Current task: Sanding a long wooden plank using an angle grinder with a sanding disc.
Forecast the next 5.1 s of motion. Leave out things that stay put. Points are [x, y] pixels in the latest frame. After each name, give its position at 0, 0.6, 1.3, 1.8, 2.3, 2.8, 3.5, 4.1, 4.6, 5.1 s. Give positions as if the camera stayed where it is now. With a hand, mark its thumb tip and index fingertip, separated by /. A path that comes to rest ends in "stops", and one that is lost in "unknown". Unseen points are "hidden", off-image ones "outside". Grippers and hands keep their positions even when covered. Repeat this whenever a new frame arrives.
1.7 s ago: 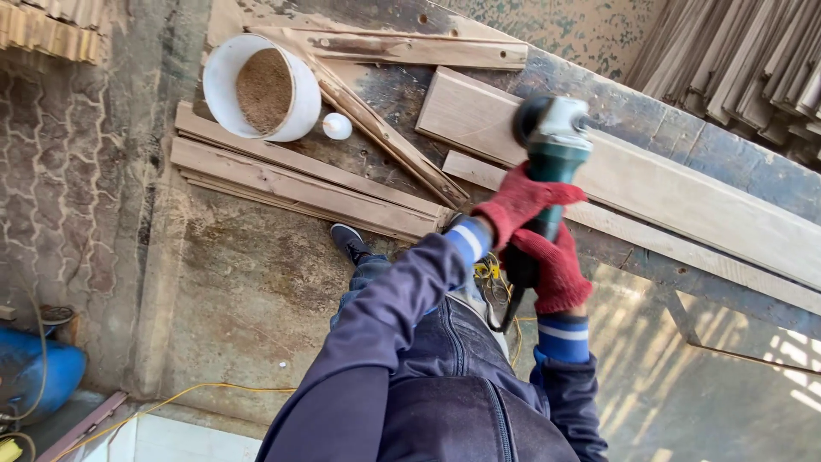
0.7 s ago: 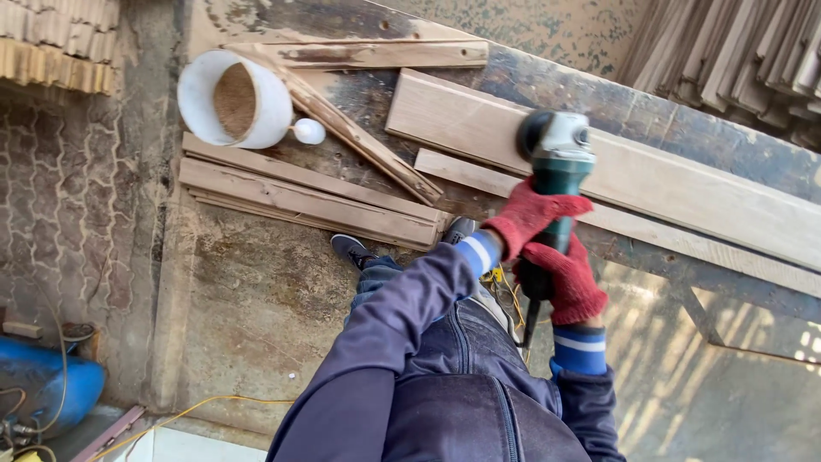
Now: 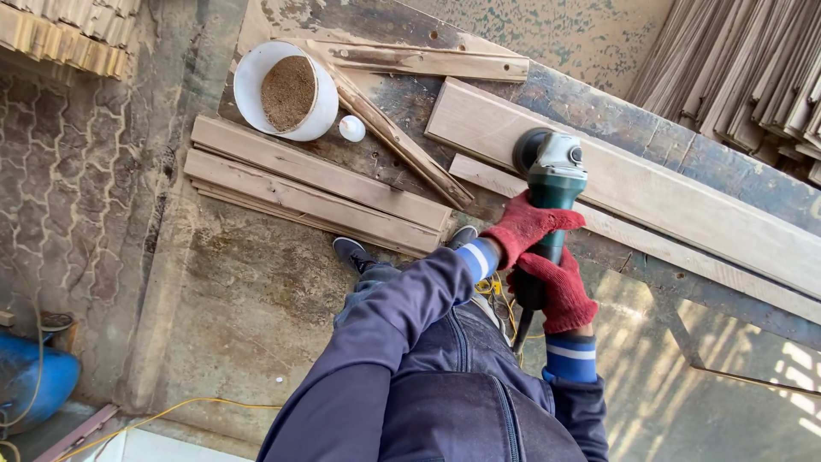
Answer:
green and silver angle grinder: [550, 199] [499, 181] [485, 159] [610, 202] [601, 194] [508, 159] [647, 239] [487, 181] [498, 182] [508, 180]
left hand: [575, 218]/[556, 203] [535, 191]/[519, 183] [521, 168]/[505, 162] [644, 223]/[616, 204] [634, 215]/[606, 197] [540, 173]/[523, 164] [674, 266]/[649, 237] [522, 208]/[513, 201] [534, 189]/[515, 181] [547, 187]/[525, 177]
right hand: [505, 258]/[523, 250] [477, 248]/[493, 233] [465, 224]/[481, 212] [573, 255]/[584, 252] [561, 249]/[572, 242] [490, 224]/[503, 212] [603, 285]/[613, 280] [475, 248]/[489, 231] [476, 256]/[490, 239] [486, 248]/[500, 234]

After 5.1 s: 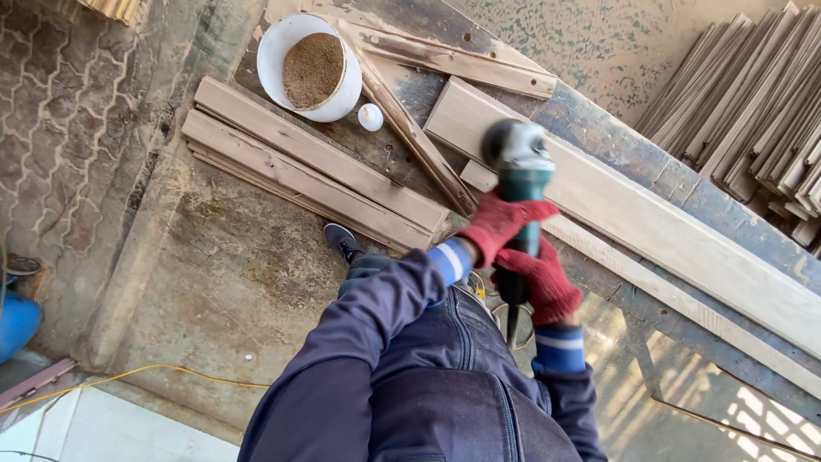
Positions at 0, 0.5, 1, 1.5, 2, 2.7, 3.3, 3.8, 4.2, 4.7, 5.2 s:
green and silver angle grinder: [521, 193] [465, 162] [563, 210] [490, 145] [653, 256] [496, 155] [579, 202] [559, 184] [562, 206] [497, 181] [640, 276]
left hand: [558, 205]/[536, 191] [502, 172]/[484, 165] [595, 228]/[574, 207] [530, 157]/[509, 153] [669, 280]/[647, 252] [522, 177]/[519, 168] [611, 222]/[583, 202] [595, 205]/[567, 187] [595, 227]/[572, 205] [528, 201]/[517, 192] [666, 303]/[636, 272]
right hand: [490, 256]/[504, 245] [451, 230]/[466, 216] [517, 261]/[531, 257] [475, 211]/[488, 199] [602, 292]/[610, 286] [471, 219]/[485, 207] [531, 255]/[542, 246] [519, 243]/[531, 232] [515, 258]/[528, 252] [470, 245]/[484, 229] [591, 315]/[599, 309]

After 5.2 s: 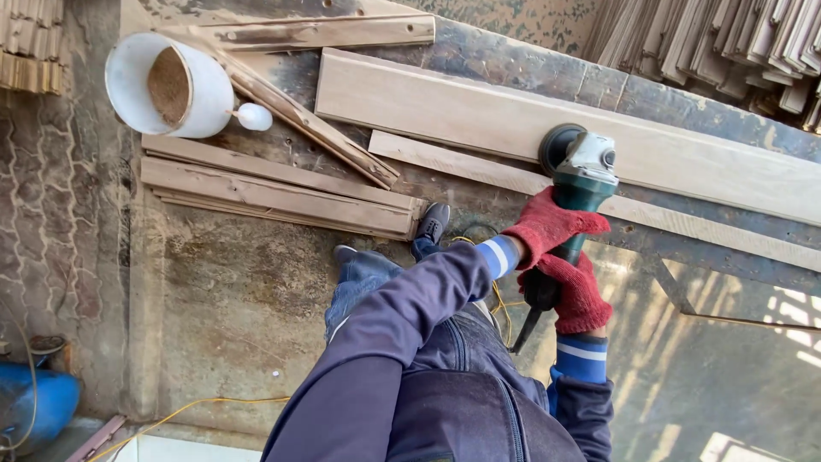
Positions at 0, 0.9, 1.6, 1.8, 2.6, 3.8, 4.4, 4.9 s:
green and silver angle grinder: [573, 205] [524, 193] [450, 150] [485, 144] [497, 133] [633, 173] [456, 121] [587, 164]
left hand: [607, 227]/[579, 201] [565, 191]/[536, 179] [486, 149]/[467, 145] [529, 136]/[506, 140] [543, 124]/[513, 123] [672, 185]/[635, 169] [498, 114]/[471, 116] [632, 172]/[600, 160]
right hand: [526, 261]/[537, 253] [522, 267]/[527, 243] [476, 220]/[479, 195] [501, 213]/[506, 191] [506, 205]/[509, 186] [603, 227]/[604, 226] [469, 196]/[475, 176] [570, 233]/[572, 221]

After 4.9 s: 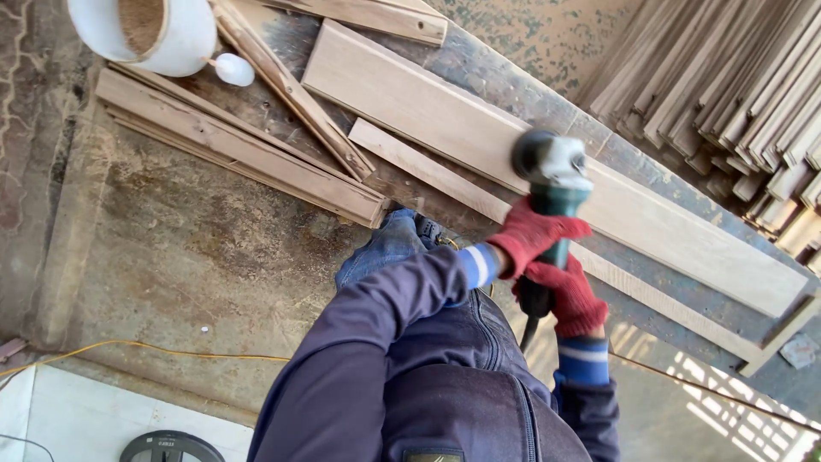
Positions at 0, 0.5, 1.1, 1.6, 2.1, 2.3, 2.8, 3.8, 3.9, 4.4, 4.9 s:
green and silver angle grinder: [553, 208] [486, 184] [545, 197] [510, 195] [474, 174] [522, 209] [481, 186] [437, 170] [445, 174] [550, 246] [479, 203]
left hand: [590, 228]/[566, 206] [524, 192]/[499, 176] [584, 212]/[557, 193] [546, 206]/[519, 184] [518, 179]/[494, 166] [558, 214]/[532, 195] [531, 194]/[503, 183] [476, 182]/[460, 171] [489, 185]/[469, 176] [581, 262]/[559, 237] [524, 219]/[494, 205]
right hand: [520, 271]/[525, 257] [467, 254]/[474, 229] [507, 258]/[513, 244] [485, 263]/[491, 242] [459, 248]/[467, 225] [494, 278]/[502, 258] [473, 258]/[479, 229] [434, 244]/[442, 218] [442, 247]/[449, 219] [512, 308]/[521, 283] [474, 272]/[483, 241]

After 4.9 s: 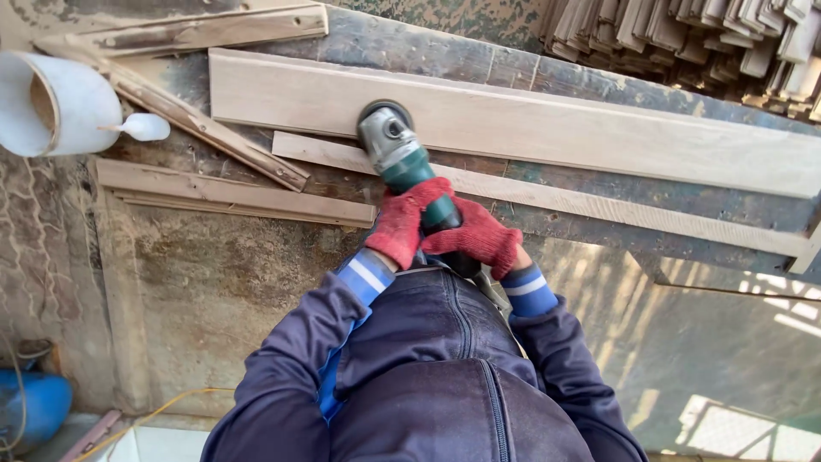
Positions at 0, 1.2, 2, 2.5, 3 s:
green and silver angle grinder: [412, 177] [335, 166] [579, 191] [394, 158] [414, 146]
left hand: [460, 179]/[435, 173] [373, 164]/[367, 163] [596, 213]/[578, 185] [432, 153]/[414, 145] [448, 154]/[437, 150]
right hand: [421, 248]/[429, 214] [359, 234]/[369, 201] [538, 249]/[541, 243] [402, 236]/[409, 205] [415, 216]/[424, 185]

